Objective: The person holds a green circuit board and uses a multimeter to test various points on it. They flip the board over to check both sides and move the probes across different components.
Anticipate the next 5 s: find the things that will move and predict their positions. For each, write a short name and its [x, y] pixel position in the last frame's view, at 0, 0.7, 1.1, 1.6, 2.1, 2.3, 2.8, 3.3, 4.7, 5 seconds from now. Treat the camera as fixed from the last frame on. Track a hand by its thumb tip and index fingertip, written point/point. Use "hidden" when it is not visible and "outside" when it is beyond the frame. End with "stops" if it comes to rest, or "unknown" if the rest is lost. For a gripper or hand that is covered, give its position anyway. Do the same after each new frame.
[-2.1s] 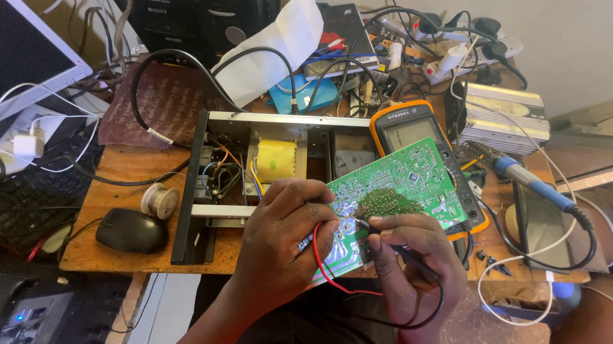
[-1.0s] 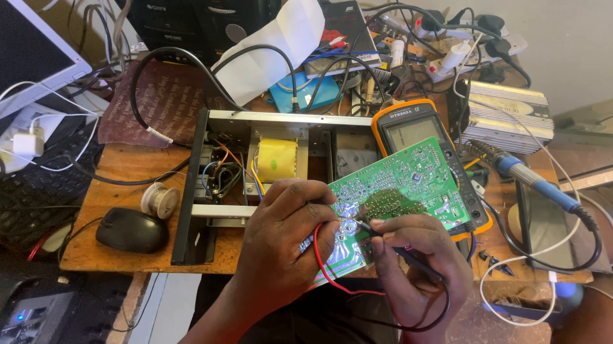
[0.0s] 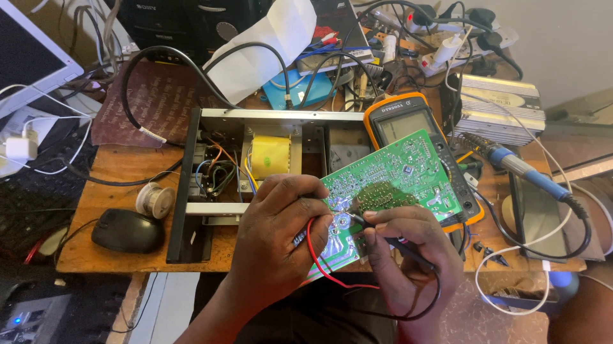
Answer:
green circuit board: [379, 196] [383, 198] [382, 202] [383, 203] [384, 203] [384, 204] [382, 205] [381, 203] [369, 216] [369, 219]
red multimeter probe with lead: [309, 228] [309, 229] [310, 228] [310, 229] [308, 231] [310, 229] [308, 231] [308, 231] [288, 239] [287, 242]
black multimeter probe with lead: [395, 243] [396, 247] [397, 259] [408, 275] [409, 270] [409, 270] [408, 270] [411, 269] [505, 224] [502, 228]
left hand: [330, 210]/[329, 220] [330, 214]/[330, 221] [330, 213]/[330, 220] [330, 214]/[330, 221] [329, 214]/[328, 223] [330, 215]/[330, 221] [330, 214]/[328, 222] [327, 213]/[327, 225] [308, 227]/[310, 226] [307, 227]/[308, 229]
right hand: [368, 233]/[378, 236] [368, 234]/[376, 240] [376, 249]/[384, 253] [383, 258]/[389, 264] [383, 255]/[388, 258] [384, 254]/[389, 258] [383, 256]/[387, 258] [383, 254]/[389, 257] [487, 204]/[495, 205] [487, 215]/[492, 210]

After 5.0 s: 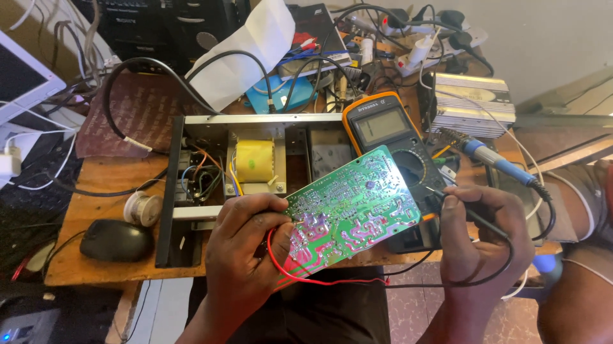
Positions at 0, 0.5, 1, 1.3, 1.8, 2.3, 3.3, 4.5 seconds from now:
black multimeter probe with lead: [470, 212] [469, 215] [469, 253] [488, 253] [491, 249] [492, 252] hidden hidden
right hand: [456, 201]/[460, 196] [456, 202]/[458, 196] [451, 236]/[459, 232] [474, 233]/[482, 231] [475, 229]/[484, 228] [475, 232]/[487, 232] [391, 274]/[391, 283] [458, 216]/[481, 184]

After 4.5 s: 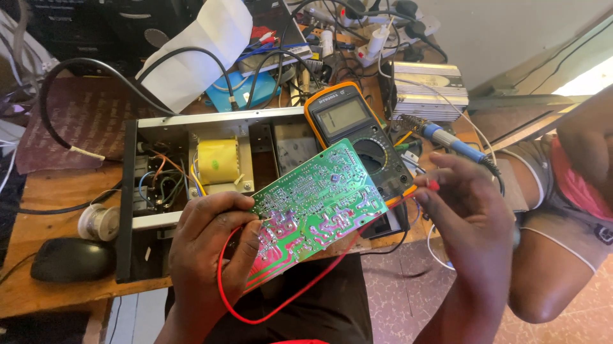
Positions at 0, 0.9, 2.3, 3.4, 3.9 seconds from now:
orange and black multimeter: [360, 144] [360, 144] [345, 159] [365, 136] [365, 136]
right hand: [419, 196]/[437, 164] [418, 176]/[411, 168] [443, 176]/[426, 154] [442, 223]/[450, 206] [335, 249]/[335, 232]

